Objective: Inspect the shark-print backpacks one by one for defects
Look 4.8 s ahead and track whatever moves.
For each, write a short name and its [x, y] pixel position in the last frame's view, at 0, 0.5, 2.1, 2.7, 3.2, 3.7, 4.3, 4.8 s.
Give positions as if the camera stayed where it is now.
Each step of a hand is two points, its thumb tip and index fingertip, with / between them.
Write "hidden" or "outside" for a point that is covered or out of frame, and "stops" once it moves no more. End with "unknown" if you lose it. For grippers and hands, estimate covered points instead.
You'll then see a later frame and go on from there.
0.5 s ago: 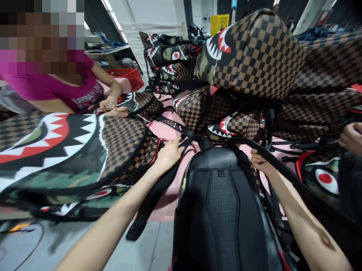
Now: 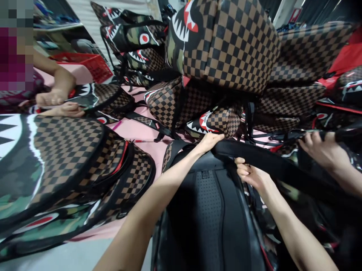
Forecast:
shark-print backpack: [206, 215] [204, 226] [204, 218] [207, 241] [203, 239] [209, 238] [217, 269] [212, 260]
small thread snips: hidden hidden hidden hidden outside [248, 249] [247, 220] [228, 188]
left hand: [225, 137]/[219, 146] [221, 147]/[206, 148] [145, 157]/[147, 163] [147, 160]/[153, 169] [187, 195]/[194, 186] [193, 187]/[195, 181] [203, 209]/[203, 205] [203, 194]/[198, 198]

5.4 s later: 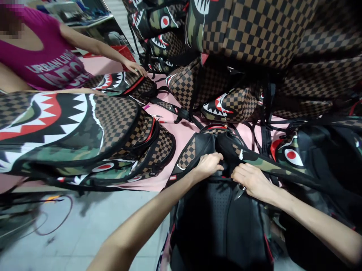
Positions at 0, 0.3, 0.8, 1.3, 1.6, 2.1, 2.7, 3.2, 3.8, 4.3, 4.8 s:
shark-print backpack: [219, 211] [221, 208] [220, 203] [218, 202] [217, 201] [217, 202] [217, 200] [214, 204] [205, 230] [202, 231] [202, 231]
small thread snips: [240, 190] [238, 187] [235, 152] hidden hidden hidden hidden hidden hidden hidden hidden
left hand: [223, 165]/[221, 159] [226, 165]/[226, 166] [215, 163]/[219, 163] [215, 165]/[216, 165] [215, 164]/[216, 164] [214, 164]/[216, 164] [216, 164]/[216, 163] [216, 234]/[219, 233] outside [210, 264]/outside [208, 232]/[209, 227]
right hand: [241, 177]/[234, 182] [239, 174]/[236, 179] [233, 154]/[235, 148] [225, 160]/[228, 157] [224, 160]/[227, 158] [225, 160]/[227, 158] [227, 158]/[229, 157] [243, 190]/[243, 186] [234, 231]/[234, 224] [226, 229]/[227, 223] [224, 190]/[227, 189]

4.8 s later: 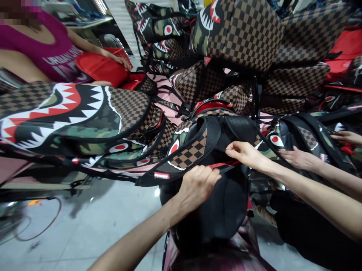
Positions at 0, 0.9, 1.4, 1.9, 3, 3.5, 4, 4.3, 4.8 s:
shark-print backpack: [210, 177] [207, 175] [204, 174] [209, 176] [208, 173] [203, 172] stops
left hand: [216, 173]/[216, 172] [205, 182]/[210, 180] [201, 169]/[203, 167] [206, 160]/[205, 162] [218, 192]/[216, 175] [215, 191]/[215, 175] [214, 188]/[214, 174] [213, 188]/[215, 174] [213, 185]/[215, 172]
right hand: [225, 150]/[227, 152] [214, 163]/[214, 165] [211, 154]/[212, 158] [217, 156]/[219, 155] [223, 158]/[223, 158] [219, 162]/[219, 163] [211, 168]/[211, 167] [211, 162]/[214, 167] [222, 161]/[223, 160]

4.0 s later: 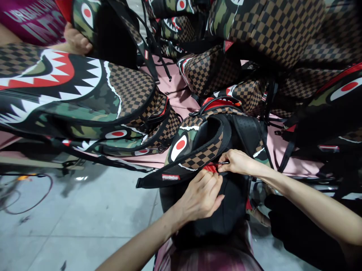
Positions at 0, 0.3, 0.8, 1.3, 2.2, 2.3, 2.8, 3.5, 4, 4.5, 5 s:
shark-print backpack: [209, 173] [209, 173] [211, 173] [209, 173] [210, 174] [210, 174] [215, 174] [215, 160] [215, 164] [217, 169] [212, 174]
left hand: [222, 195]/[225, 179] [221, 194]/[226, 179] [221, 190]/[226, 177] [221, 189]/[224, 176] [222, 189]/[226, 176] [222, 189]/[226, 177] [215, 172]/[222, 167] [214, 136]/[215, 131] [226, 172]/[228, 172] [245, 201]/[247, 195] [230, 190]/[239, 180]
right hand: [218, 170]/[218, 169] [220, 165]/[223, 169] [233, 165]/[233, 164] [231, 166]/[232, 166] [223, 163]/[223, 163] [218, 167]/[217, 165] [256, 144]/[256, 150] [274, 184]/[268, 184] [250, 182]/[250, 186] [253, 173]/[256, 161] [265, 157]/[266, 151]

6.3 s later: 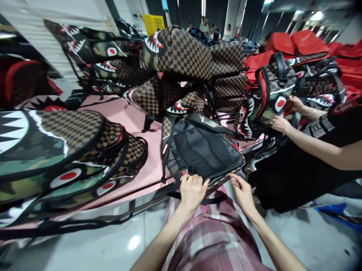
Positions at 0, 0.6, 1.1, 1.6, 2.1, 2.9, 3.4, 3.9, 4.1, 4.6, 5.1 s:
shark-print backpack: [201, 153] [206, 155] [205, 155] [199, 158] [189, 159] [191, 157] [194, 166] stops
left hand: [209, 179]/[204, 179] [199, 190]/[203, 178] [202, 191]/[204, 177] [184, 191]/[182, 178] [178, 188]/[178, 183] [171, 180]/[165, 176] [184, 184]/[185, 182] [172, 184]/[175, 183] [166, 173]/[165, 166] [145, 170]/[148, 171] [161, 167]/[162, 162]
right hand: [232, 179]/[229, 175] [205, 198]/[208, 191] [216, 195]/[210, 195] [216, 184]/[211, 184] [233, 176]/[230, 177] [221, 168]/[221, 170] [228, 171]/[228, 172] stops

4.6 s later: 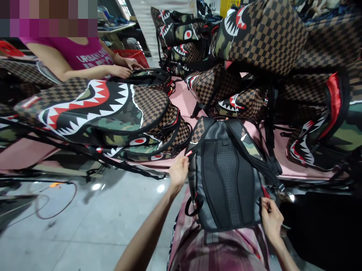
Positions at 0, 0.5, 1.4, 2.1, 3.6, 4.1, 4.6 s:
shark-print backpack: [227, 175] [229, 177] [229, 183] [227, 175] [232, 135] [243, 141] [262, 138]
small thread snips: hidden hidden hidden hidden [292, 144] [296, 154] hidden
left hand: [185, 160]/[187, 160] [198, 162]/[200, 157] [193, 163]/[191, 157] [225, 185]/[218, 179] unknown
right hand: [264, 202]/[263, 202] [264, 201]/[263, 200] [267, 169]/[269, 162] [241, 189]/[238, 181] [282, 146]/[276, 145] [282, 147]/[276, 143] [333, 120]/[342, 91]

